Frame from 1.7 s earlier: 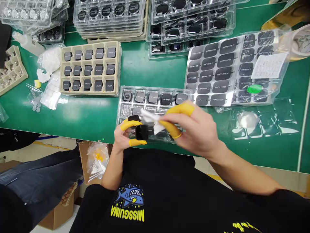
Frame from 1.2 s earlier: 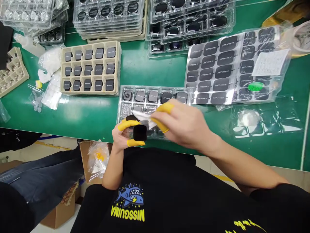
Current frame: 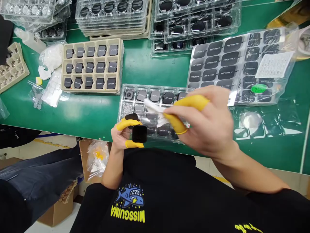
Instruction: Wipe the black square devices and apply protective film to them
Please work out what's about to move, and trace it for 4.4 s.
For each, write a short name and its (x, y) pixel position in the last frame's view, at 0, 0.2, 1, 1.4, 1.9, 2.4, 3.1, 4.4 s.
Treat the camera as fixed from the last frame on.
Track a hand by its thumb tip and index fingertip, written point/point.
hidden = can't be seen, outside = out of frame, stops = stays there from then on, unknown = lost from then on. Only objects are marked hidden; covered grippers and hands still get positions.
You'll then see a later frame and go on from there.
black square device: (139, 133) (138, 135) (146, 134) (142, 132) (141, 132) (140, 133) (140, 134) (138, 136)
white wiping cloth: (157, 111) (169, 115) (152, 134) (146, 133) (141, 140) (160, 130) (145, 127) (150, 135)
black protective film with logo: (132, 117) (131, 117) (139, 119) (135, 118) (136, 119) (133, 118) (133, 119) (131, 120)
left hand: (144, 152)/(139, 125) (142, 154)/(137, 125) (152, 152)/(145, 124) (148, 148)/(140, 122) (147, 147)/(142, 124) (143, 151)/(136, 124) (146, 150)/(136, 124) (143, 155)/(136, 126)
right hand: (166, 112)/(162, 114) (176, 114)/(175, 117) (157, 131)/(148, 133) (155, 134)/(143, 134) (150, 137)/(140, 141) (166, 134)/(158, 134) (152, 129)/(145, 129) (157, 136)/(147, 136)

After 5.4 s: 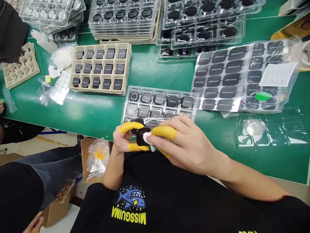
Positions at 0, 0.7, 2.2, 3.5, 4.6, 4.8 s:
black square device: (143, 137) (140, 137) (145, 135) (142, 133) (159, 147) (162, 150)
white wiping cloth: (148, 139) (157, 132) (155, 135) (152, 132) (263, 130) (298, 130)
black protective film with logo: (137, 121) (135, 121) (139, 120) hidden (155, 132) (160, 134)
left hand: (148, 157)/(141, 127) (128, 116)/(131, 113) (70, 109)/(67, 122) (146, 152)/(139, 124) (162, 163)/(161, 138) (164, 168)/(166, 143)
right hand: (156, 140)/(148, 139) (165, 131)/(156, 131) (163, 136)/(154, 136) (157, 134)/(150, 136) (208, 123)/(205, 114) (167, 132)/(158, 131)

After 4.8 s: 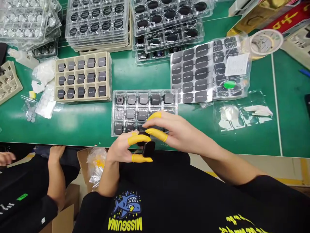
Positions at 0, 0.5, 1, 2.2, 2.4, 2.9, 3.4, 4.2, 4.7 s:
black square device: (149, 149) (146, 149) (147, 146) (145, 151) (144, 151) (142, 139) (139, 138) stops
black protective film with logo: (144, 133) (146, 129) (145, 126) (145, 131) (149, 119) (154, 134) (140, 137) stops
left hand: (153, 165)/(151, 141) (150, 164)/(150, 141) (153, 159)/(148, 137) (150, 167)/(147, 143) (149, 166)/(146, 143) (147, 154)/(141, 130) (145, 154)/(139, 128) (142, 154)/(137, 128) (143, 154)/(137, 128)
right hand: (150, 131)/(142, 131) (149, 124)/(146, 127) (149, 125)/(144, 122) (146, 126)/(146, 127) (152, 116)/(152, 120) (162, 130)/(162, 133) (144, 133)/(146, 138) (142, 133)/(144, 138) (142, 134)/(143, 138)

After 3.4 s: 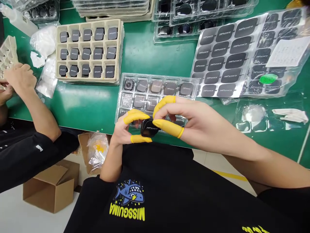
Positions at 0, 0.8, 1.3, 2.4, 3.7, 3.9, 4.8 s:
black protective film with logo: (151, 128) (148, 129) (147, 128) (146, 128) (143, 126) (144, 125) (143, 128)
left hand: (152, 146)/(149, 118) (149, 146)/(147, 117) (149, 146)/(147, 117) (148, 150)/(145, 117) (145, 145)/(141, 116) (146, 144)/(140, 116) (146, 144)/(142, 119)
right hand: (156, 123)/(157, 129) (153, 123)/(155, 129) (153, 124)/(154, 129) (153, 124)/(153, 128) (155, 122)/(151, 110) (151, 127)/(148, 115) (144, 120)/(151, 127)

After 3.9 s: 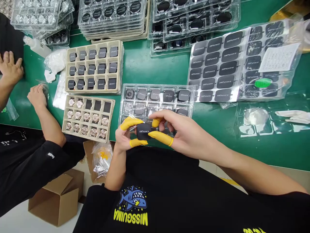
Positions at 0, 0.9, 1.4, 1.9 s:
black square device: (144, 131) (144, 134) (138, 133) (131, 136)
black protective film with logo: (144, 131) (144, 134) (138, 133) (131, 136)
left hand: (148, 150)/(141, 123) (148, 149)/(143, 125) (145, 144)/(139, 125) (138, 147)/(133, 128)
right hand: (151, 133)/(148, 121) (145, 126)/(151, 133) (133, 125)/(142, 133) (131, 134)/(135, 135)

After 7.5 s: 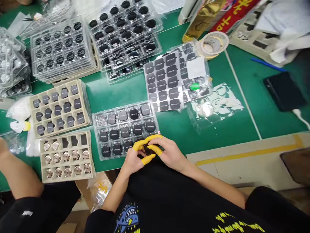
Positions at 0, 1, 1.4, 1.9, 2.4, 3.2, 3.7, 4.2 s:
white wiping cloth: (232, 101) (225, 92) (220, 100) (113, 168) (120, 143) (114, 144) (108, 149) (95, 173)
black square device: (148, 150) (136, 145) (131, 139) (132, 148) (133, 146) (126, 147) (126, 148) (123, 147)
left hand: (154, 156)/(148, 144) (143, 151)/(132, 140) (140, 149)/(127, 132) (137, 162)/(130, 144) (137, 160)/(130, 141) (130, 161)/(122, 141) (130, 164)/(119, 143) (130, 166)/(121, 144)
right hand: (150, 146)/(147, 147) (225, 101)/(231, 97) (218, 102)/(221, 105) (133, 153)/(129, 157) (137, 133)/(134, 136) (131, 133)/(128, 136) (126, 137)/(123, 140) (122, 154)/(118, 158)

